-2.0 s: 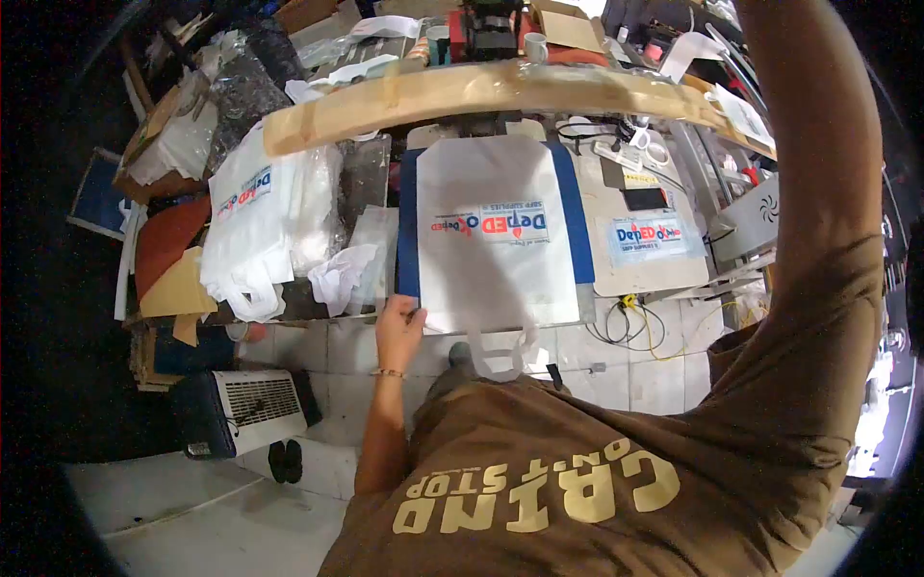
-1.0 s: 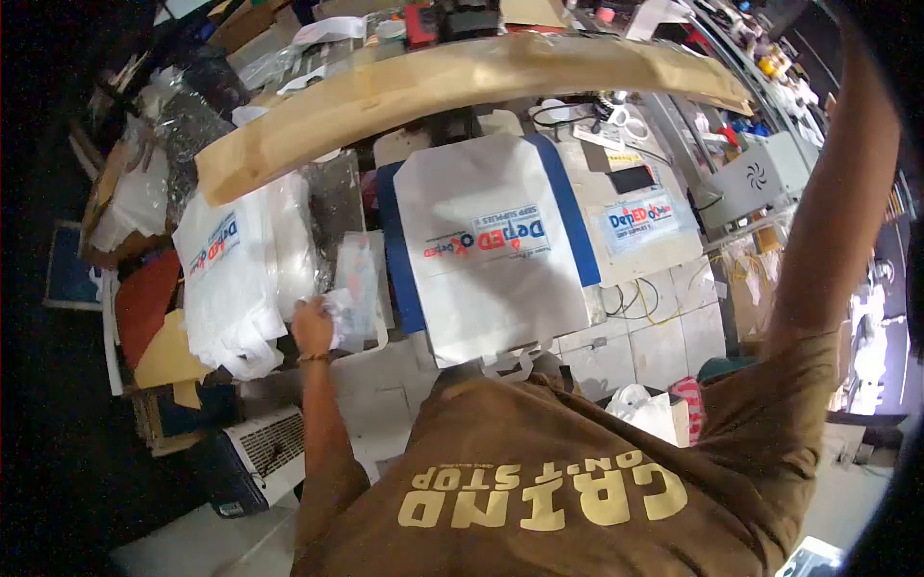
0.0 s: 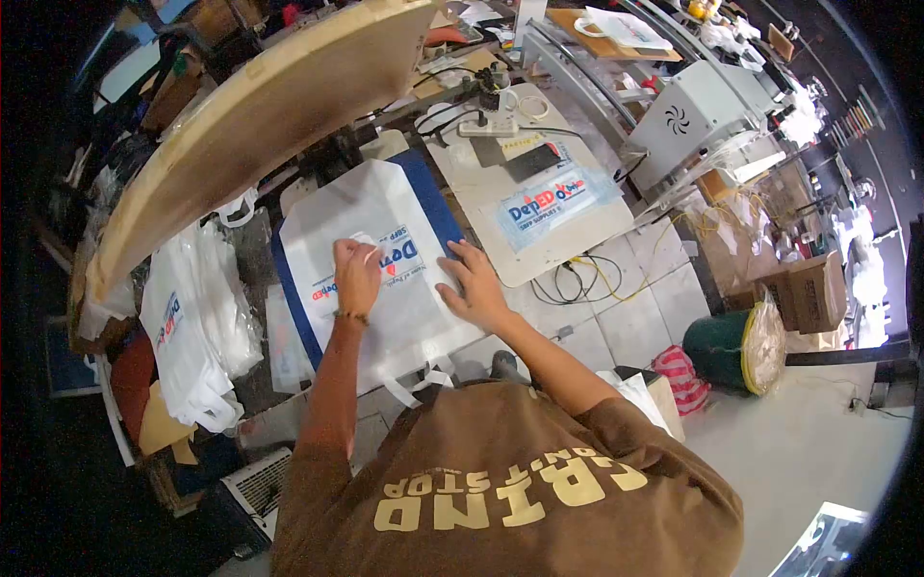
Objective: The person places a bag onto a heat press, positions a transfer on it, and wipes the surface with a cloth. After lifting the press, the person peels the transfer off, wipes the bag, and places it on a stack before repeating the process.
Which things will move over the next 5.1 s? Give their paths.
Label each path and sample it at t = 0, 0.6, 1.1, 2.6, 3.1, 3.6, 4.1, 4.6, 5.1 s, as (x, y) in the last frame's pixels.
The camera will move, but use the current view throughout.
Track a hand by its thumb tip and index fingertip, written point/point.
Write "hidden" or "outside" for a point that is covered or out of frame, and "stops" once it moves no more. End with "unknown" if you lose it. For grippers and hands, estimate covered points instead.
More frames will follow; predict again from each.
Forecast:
white printed tote bag: (378, 271) (372, 270) (372, 273) (369, 274) (368, 273) (362, 278) (361, 278) (344, 283) (344, 283)
white wiping cloth: (365, 245) (406, 247) (359, 261) (342, 295) (377, 232) (265, 306) (283, 353) stops
left hand: (385, 257)/(389, 252) (414, 256)/(417, 253) (391, 270)/(387, 272) (355, 297)/(352, 297) (389, 226)/(387, 228) (266, 302)/(266, 301) (267, 320)/(263, 322) (282, 324)/(262, 307) (370, 309)/(389, 294)
right hand: (442, 285)/(444, 258) (443, 284)/(445, 257) (441, 285)/(445, 258) (442, 284)/(437, 260) (440, 286)/(437, 248) (439, 285)/(434, 262) (411, 314)/(411, 305) (357, 304)/(353, 283) (364, 236)/(355, 220)

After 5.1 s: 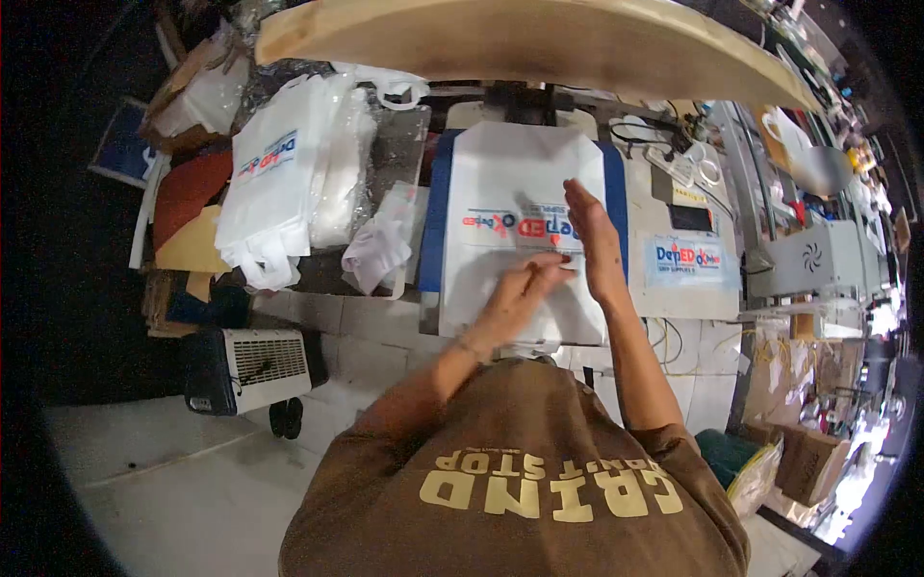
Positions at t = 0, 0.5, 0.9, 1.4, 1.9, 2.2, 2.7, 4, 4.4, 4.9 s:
clear transfer film: (523, 225) (523, 225) (523, 225) (523, 225) (523, 225) (523, 225) (523, 225) (523, 226) (528, 223) (512, 210)
left hand: (553, 268)/(567, 264) (472, 212)/(462, 195) (468, 210)/(468, 205) (484, 237)/(489, 235) (505, 262)/(507, 260) (505, 263)/(506, 261) (576, 259)/(577, 245) (566, 227)/(561, 225) (551, 202)/(548, 205) (529, 175)/(525, 174)
right hand: (596, 203)/(575, 179) (590, 284)/(591, 279) stops

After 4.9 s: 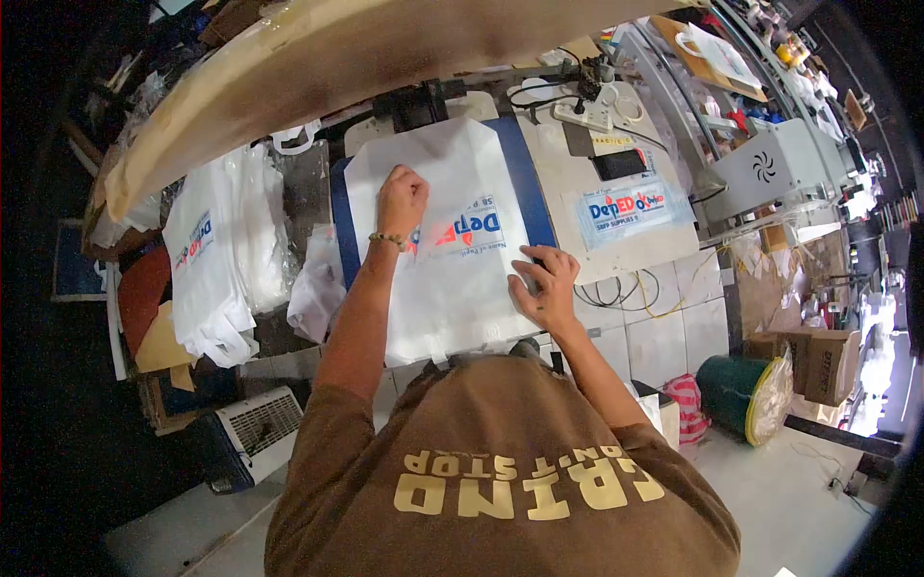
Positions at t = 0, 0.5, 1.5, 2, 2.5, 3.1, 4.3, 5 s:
white printed tote bag: (440, 238) (434, 237) (436, 236) (505, 288) (687, 411) (632, 465) (617, 448) (623, 449)
clear transfer film: (422, 221) (429, 231) (319, 216) (383, 291) (434, 344) (539, 352) (496, 348) (482, 356)
left hand: (425, 182)/(421, 182) (450, 190)/(446, 192) (264, 195)/(265, 200) (298, 298)/(297, 307) (375, 379)/(367, 375) (501, 372)/(507, 368) (466, 398)/(467, 389) (454, 392)/(456, 383)
right hand: (515, 277)/(518, 262) (516, 278)/(519, 265) (517, 283)/(536, 261) (532, 298)/(550, 289) (662, 454)/(667, 457) (606, 453)/(604, 450) (581, 470)/(578, 469) (595, 472)/(584, 472)

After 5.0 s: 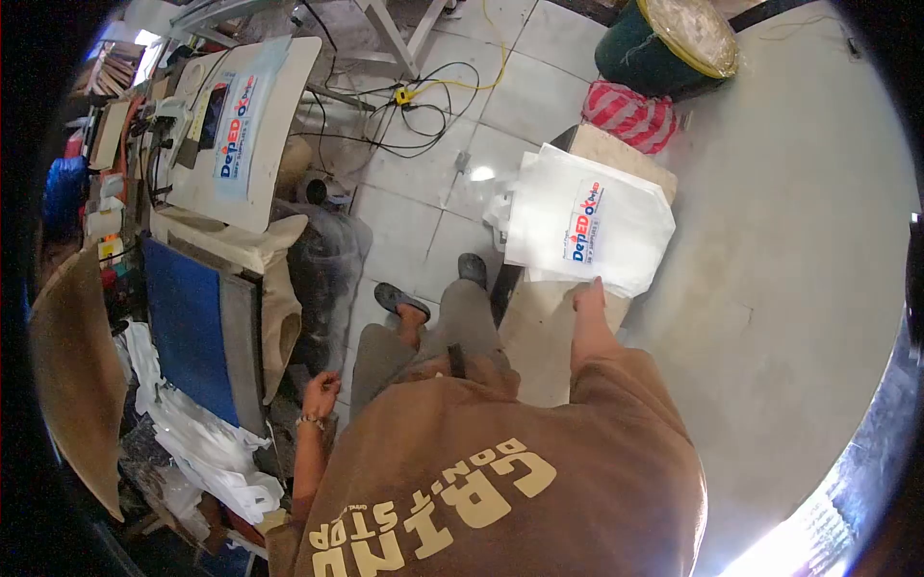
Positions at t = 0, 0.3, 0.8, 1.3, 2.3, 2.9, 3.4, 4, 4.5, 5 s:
white printed tote bag: (589, 221) (588, 224) (597, 227) (588, 229) (508, 248) stops
white printed tote bag: (195, 450) (195, 450) (195, 450) (195, 450) (195, 450) (203, 475) (208, 461) (188, 360) (174, 366) (156, 372)
clear transfer film: (326, 332) (329, 357) (322, 356) (326, 380) (205, 441) (195, 445) hidden hidden hidden hidden
heat press upper platen with handle: (79, 368) (79, 368) (79, 368) (79, 368) (79, 368) (79, 368) (79, 368) (79, 368) (79, 368) (91, 330)
left hand: (337, 379)/(337, 370) (343, 407)/(342, 400) (341, 405)/(343, 398) (349, 417)/(350, 410) (217, 449)/(225, 454) (206, 496)/(206, 494) (213, 488)/(207, 488) (194, 384)/(200, 389) (185, 388)/(169, 381) unknown
right hand: (594, 266)/(585, 277) (554, 247)/(545, 252) (565, 251)/(558, 249) (536, 255)/(576, 252) (462, 251)/(468, 249) (254, 453)/(262, 440) (207, 469)/(202, 458) (205, 317)/(205, 299) (214, 311)/(199, 279) (215, 313)/(205, 279)

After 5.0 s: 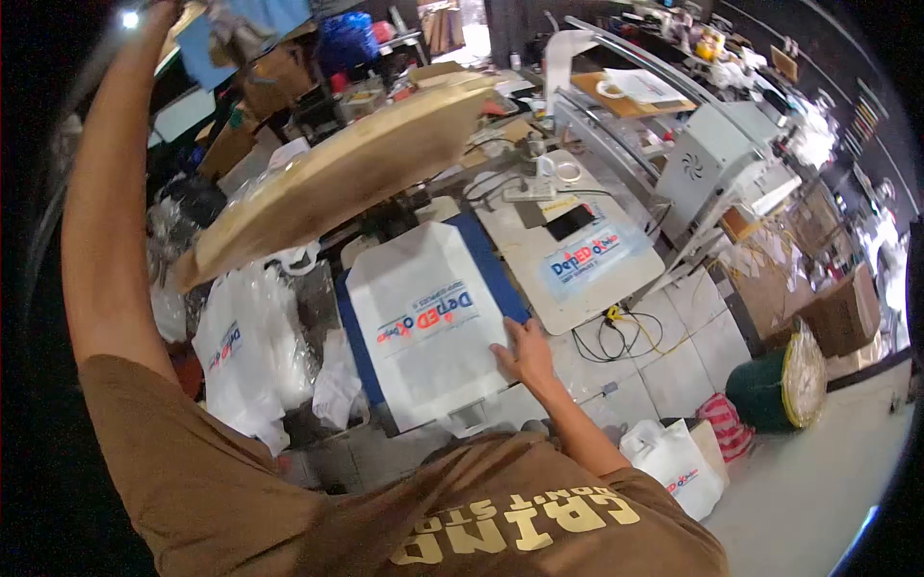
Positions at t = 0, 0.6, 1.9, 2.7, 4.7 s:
heat press upper platen with handle: (339, 173) (414, 316) (428, 327) (430, 322) hidden
left hand: outside (225, 269)/(178, 221) (399, 304)/(377, 297) (411, 297)/(387, 296) unknown
right hand: (495, 344)/(511, 319) (586, 231)/(588, 237) (434, 456)/(458, 428) (428, 459)/(462, 431) unknown

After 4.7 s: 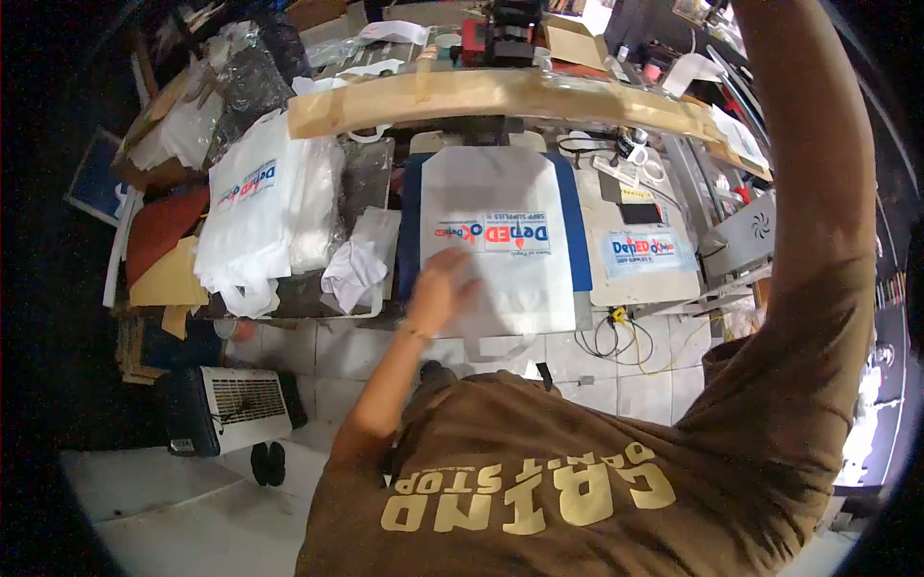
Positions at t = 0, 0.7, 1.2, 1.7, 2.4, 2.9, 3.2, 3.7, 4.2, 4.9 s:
white wiping cloth: (352, 273) (352, 273) (357, 261) (354, 208) (479, 208) (535, 231) (543, 226) (535, 252) (508, 242) (540, 212)
heat press upper platen with handle: hidden hidden (513, 98) (491, 62) stops

